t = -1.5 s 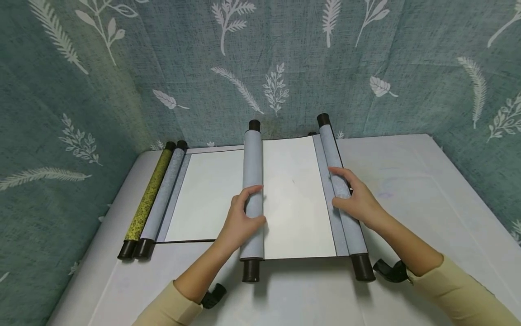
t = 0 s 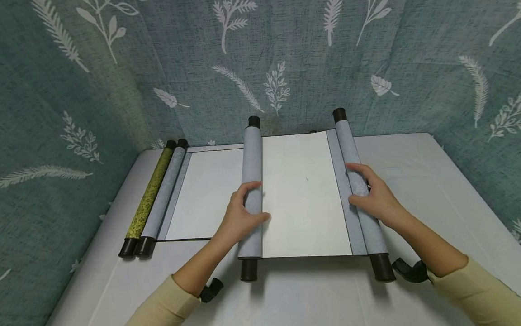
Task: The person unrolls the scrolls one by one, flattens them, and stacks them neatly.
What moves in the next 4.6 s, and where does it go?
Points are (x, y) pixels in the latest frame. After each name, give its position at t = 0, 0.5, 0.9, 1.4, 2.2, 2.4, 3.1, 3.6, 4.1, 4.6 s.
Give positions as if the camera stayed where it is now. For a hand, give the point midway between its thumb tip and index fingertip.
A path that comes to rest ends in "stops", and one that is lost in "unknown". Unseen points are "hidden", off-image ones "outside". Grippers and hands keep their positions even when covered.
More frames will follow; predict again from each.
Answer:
left hand: (258, 198) (253, 196) (259, 198) (253, 198) (255, 200) (249, 199) (250, 200) (242, 197) stops
right hand: (342, 179) (345, 178) (350, 178) (350, 178) (352, 178) (354, 178) (358, 178) (358, 178) stops

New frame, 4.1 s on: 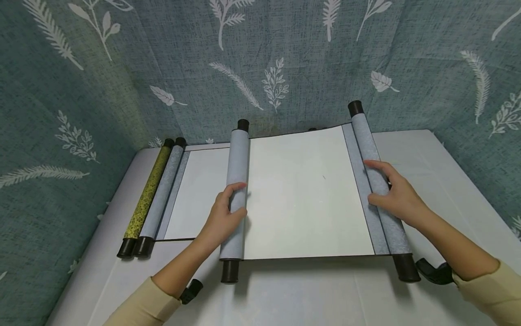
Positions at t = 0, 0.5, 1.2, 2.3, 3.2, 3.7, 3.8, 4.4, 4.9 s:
left hand: (239, 196) (237, 198) (238, 198) (233, 199) (226, 202) (221, 198) (219, 198) (221, 204) (213, 200)
right hand: (361, 177) (361, 177) (365, 178) (370, 178) (371, 178) stops

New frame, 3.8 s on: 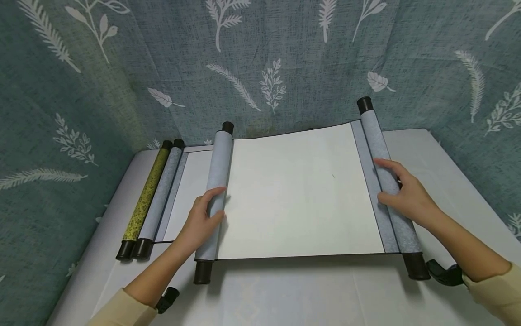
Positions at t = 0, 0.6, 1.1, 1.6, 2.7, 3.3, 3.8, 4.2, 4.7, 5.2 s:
light blue scroll with white paper and black end caps: (301, 192) (300, 193) (297, 192) (296, 191) (291, 191) (287, 189) stops
left hand: (218, 199) (219, 205) (211, 201) (213, 203) (198, 197) (189, 195) (190, 198) (187, 197) (187, 199) (177, 196)

